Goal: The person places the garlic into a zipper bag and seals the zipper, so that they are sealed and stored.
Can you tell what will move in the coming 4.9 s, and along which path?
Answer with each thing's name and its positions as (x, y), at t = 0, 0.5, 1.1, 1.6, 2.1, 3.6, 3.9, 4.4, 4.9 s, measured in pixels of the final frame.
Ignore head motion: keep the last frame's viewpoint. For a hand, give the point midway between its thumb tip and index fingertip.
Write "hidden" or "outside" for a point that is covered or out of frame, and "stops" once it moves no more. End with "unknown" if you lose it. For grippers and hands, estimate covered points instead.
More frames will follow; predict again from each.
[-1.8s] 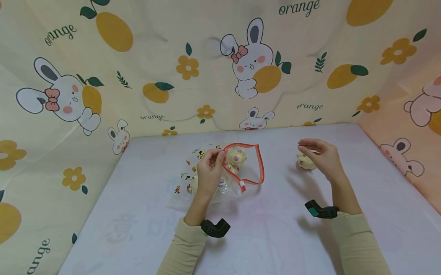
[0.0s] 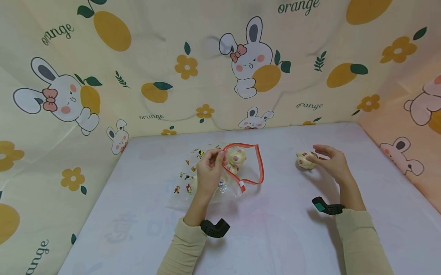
garlic bulb: (307, 160) (307, 160) (307, 159) (307, 159) (307, 159) (304, 157) (302, 156) (300, 154) (296, 153)
right hand: (315, 152) (313, 153) (312, 156) (312, 156) (311, 157) (309, 154) (308, 154) (306, 152) (303, 151)

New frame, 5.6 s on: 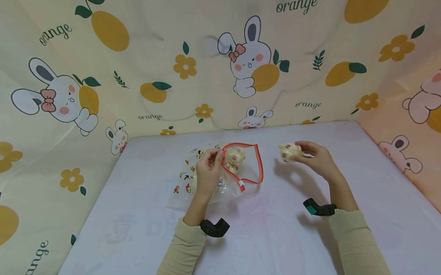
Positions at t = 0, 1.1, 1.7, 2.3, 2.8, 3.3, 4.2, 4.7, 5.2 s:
garlic bulb: (290, 152) (282, 154) (277, 156) (273, 157) (272, 159) (269, 161) (259, 172) (249, 174) (242, 175)
right hand: (297, 150) (289, 151) (284, 153) (280, 156) (280, 157) (277, 159) (267, 170) (263, 170) (265, 167)

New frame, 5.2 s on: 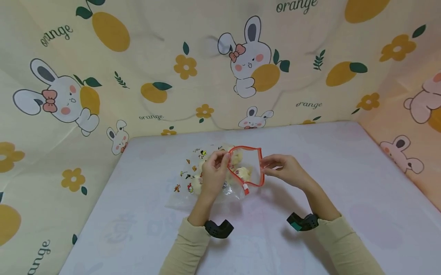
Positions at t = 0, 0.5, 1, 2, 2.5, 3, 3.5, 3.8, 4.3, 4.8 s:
garlic bulb: (243, 175) (245, 176) (247, 171) (242, 168) (240, 167) (239, 167) (237, 167) stops
left hand: (235, 154) (242, 156) (248, 152) (253, 165) (259, 188) (256, 207) (247, 213) stops
right hand: (265, 167) (268, 174) (269, 182) (265, 195) (266, 203) (263, 206) (251, 209) (244, 209) stops

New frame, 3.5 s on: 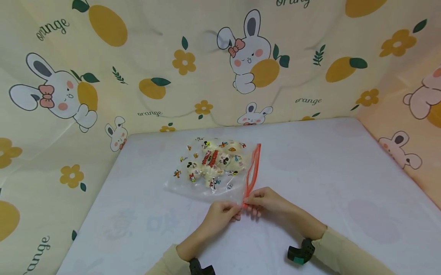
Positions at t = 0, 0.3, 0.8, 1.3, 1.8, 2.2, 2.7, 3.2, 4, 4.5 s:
clear cartoon-printed bag with red zipper: (214, 168) (213, 168) (212, 168) (212, 168) (213, 168) (212, 168) (213, 168) (213, 167) (218, 166) (226, 164)
garlic bulb: (234, 149) (232, 149) (232, 149) (232, 150) (233, 150) (232, 150) (234, 149) (234, 150) (239, 151) (249, 151)
right hand: (250, 205) (243, 205) (242, 205) (243, 207) (243, 206) (244, 200) (244, 202) (246, 201) (253, 191) (258, 186)

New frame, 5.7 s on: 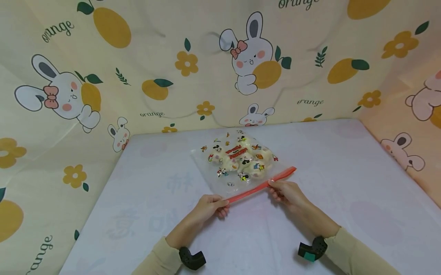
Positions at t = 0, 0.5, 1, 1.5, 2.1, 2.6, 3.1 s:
clear cartoon-printed bag with red zipper: (239, 163) (242, 162) (243, 162) (244, 161) (245, 161) stops
garlic bulb: (265, 157) (269, 159) (270, 159) (270, 160) (272, 162) stops
left hand: (235, 206) (230, 203) (229, 201) (226, 200) (225, 199) (223, 197) (222, 194)
right hand: (272, 184) (274, 184) (276, 184) (278, 183) (284, 183) (291, 182) (298, 184)

